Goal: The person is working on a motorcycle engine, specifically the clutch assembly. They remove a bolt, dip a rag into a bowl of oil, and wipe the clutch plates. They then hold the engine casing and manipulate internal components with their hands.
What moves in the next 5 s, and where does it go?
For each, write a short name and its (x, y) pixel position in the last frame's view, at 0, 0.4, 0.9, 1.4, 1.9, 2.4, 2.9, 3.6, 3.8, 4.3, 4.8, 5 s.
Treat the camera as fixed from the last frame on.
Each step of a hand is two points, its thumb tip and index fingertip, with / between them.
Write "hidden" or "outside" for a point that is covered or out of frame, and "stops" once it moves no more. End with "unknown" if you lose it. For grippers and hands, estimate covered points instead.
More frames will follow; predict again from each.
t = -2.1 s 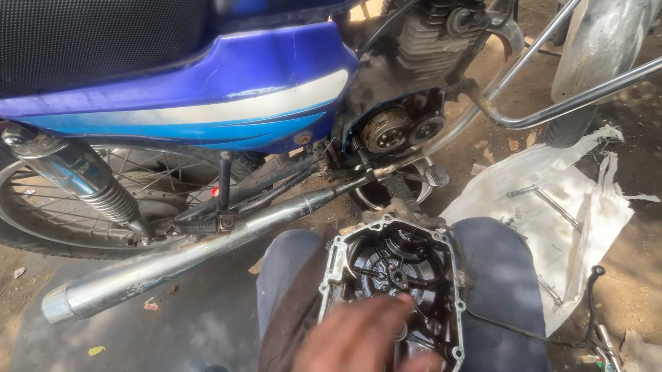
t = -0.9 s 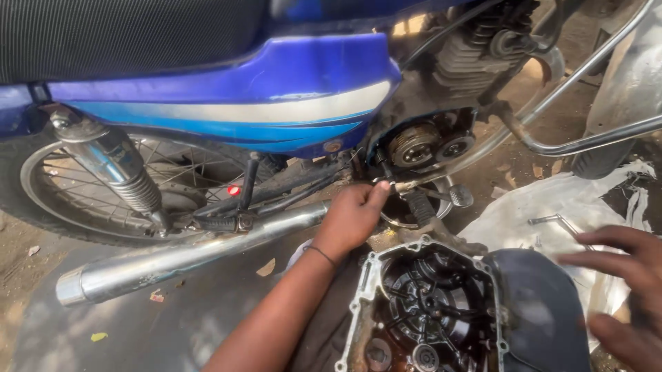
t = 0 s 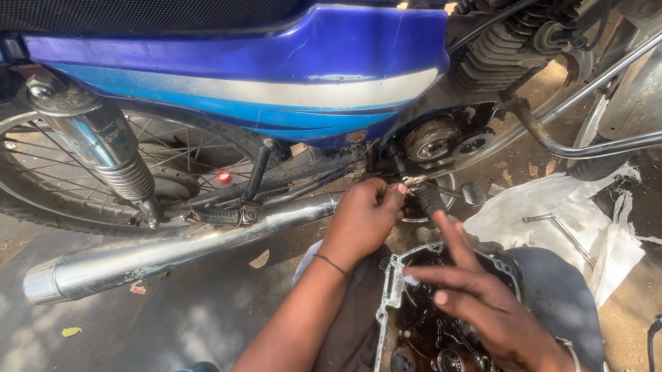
left hand: (405, 185)/(393, 207) (398, 182)/(392, 204) (392, 181)/(391, 202) (387, 178)/(388, 201) (386, 177)/(390, 197) (385, 175)/(389, 193) (389, 179)/(391, 199) (413, 205)/(398, 219) (414, 204)/(400, 215) (411, 202)/(401, 217) stops
right hand: (441, 295)/(415, 266) (438, 290)/(429, 241) (420, 295)/(405, 248) (421, 300)/(397, 269) (408, 285)/(389, 249) (416, 295)/(390, 261) (460, 284)/(441, 249) (463, 276)/(444, 243) (468, 258)/(449, 228) (465, 264)/(442, 233) (496, 260)/(476, 252) (497, 259)/(470, 241)

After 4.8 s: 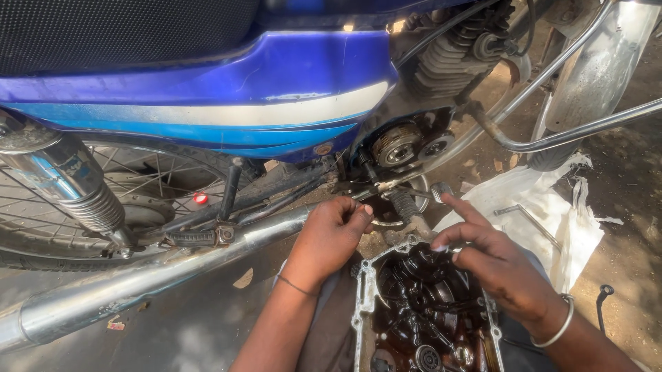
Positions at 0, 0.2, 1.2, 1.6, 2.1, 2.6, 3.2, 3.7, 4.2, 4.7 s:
right hand: (458, 257)/(439, 251) (460, 256)/(435, 241) (469, 252)/(444, 249) (458, 253)/(446, 248) (460, 252)/(443, 245) (467, 247)/(452, 244) (471, 260)/(434, 244) (460, 257)/(424, 243) (467, 268)/(429, 245) (475, 274)/(444, 256)

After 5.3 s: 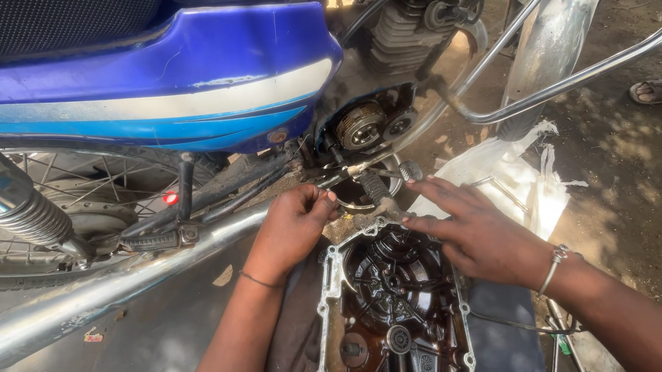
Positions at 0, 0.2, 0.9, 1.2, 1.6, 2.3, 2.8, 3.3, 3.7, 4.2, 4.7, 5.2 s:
left hand: (332, 194)/(331, 212) (333, 195)/(332, 212) (331, 195)/(330, 211) (330, 196)/(330, 210) (331, 196)/(331, 210) (326, 199)/(328, 210) (421, 195)/(386, 206) (414, 196)/(391, 206) stops
right hand: (447, 244)/(400, 217) (447, 246)/(405, 230) (470, 268)/(449, 257) (468, 260)/(449, 245) (461, 269)/(439, 243) (485, 285)/(464, 268) (497, 290)/(480, 263) (500, 290)/(471, 281) (507, 289)/(472, 262) (501, 280)/(482, 266) (503, 326)/(473, 294) (501, 313)/(474, 289)

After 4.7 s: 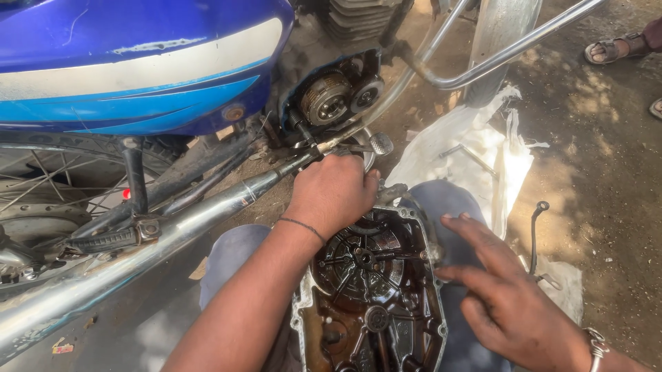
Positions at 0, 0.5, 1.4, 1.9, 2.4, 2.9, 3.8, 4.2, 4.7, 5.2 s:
left hand: (374, 175)/(354, 183) (375, 174)/(353, 184) (373, 175)/(351, 185) (368, 173)/(349, 181) (368, 175)/(349, 185) (365, 171)/(350, 181) (366, 160)/(350, 161) (482, 362)/(467, 338) (374, 269)/(366, 279) (170, 187)/(159, 181)
right hand: (469, 298)/(438, 269) (466, 286)/(439, 264) (468, 310)/(451, 298) (480, 337)/(450, 310) (477, 337)/(451, 320) (465, 363)/(438, 331) outside/(475, 342) outside/(484, 324) outside/(463, 320) outside/(437, 368)

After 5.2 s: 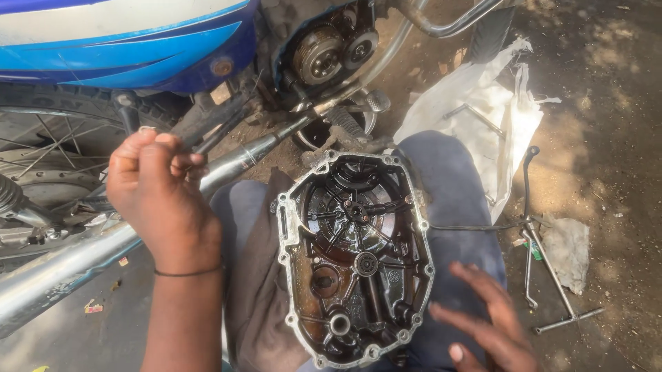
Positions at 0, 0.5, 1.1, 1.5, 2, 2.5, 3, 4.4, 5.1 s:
left hand: (161, 139)/(149, 133) (81, 243)/(102, 242) (118, 246)/(122, 249) (122, 238)/(109, 222) (133, 233)/(135, 222) (141, 263)/(145, 253) (149, 270)/(155, 260) (152, 266)/(157, 260) (131, 268)/(138, 258)
right hand: (440, 344)/(430, 313) (438, 353)/(429, 305) (421, 366)/(421, 334) (419, 371)/(418, 342) outside/(388, 339) outside/(412, 340) outside/(415, 332) outside/(403, 339) (412, 288)/(418, 208)

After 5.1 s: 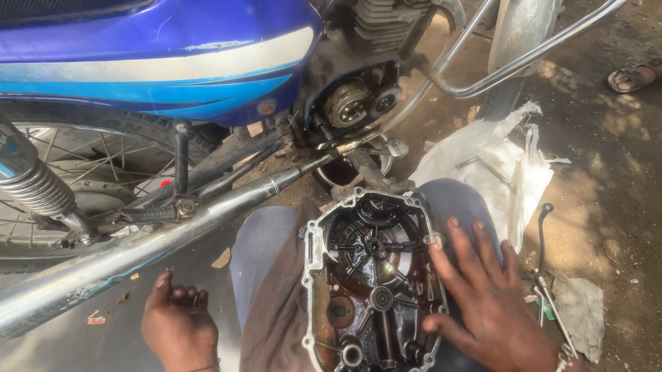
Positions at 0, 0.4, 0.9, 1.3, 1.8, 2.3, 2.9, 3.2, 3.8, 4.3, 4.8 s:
left hand: (162, 282)/(169, 273) (165, 287)/(172, 278) (171, 288)/(179, 281) (169, 291)/(176, 284) (171, 293)/(178, 283) (173, 295)/(179, 286) (170, 296)/(177, 288) (167, 302)/(174, 293) (155, 296)/(163, 287) (223, 347)/(223, 329) (311, 357)/(292, 322)
right hand: (431, 321)/(437, 244) (413, 287)/(427, 209) (386, 255)/(376, 192) (479, 163)/(414, 183) (443, 181)/(400, 192) (417, 209)/(424, 187) (387, 261)/(398, 187) (429, 280)/(437, 239) (446, 366)/(448, 308) (448, 360)/(460, 331) (472, 317)/(482, 292)

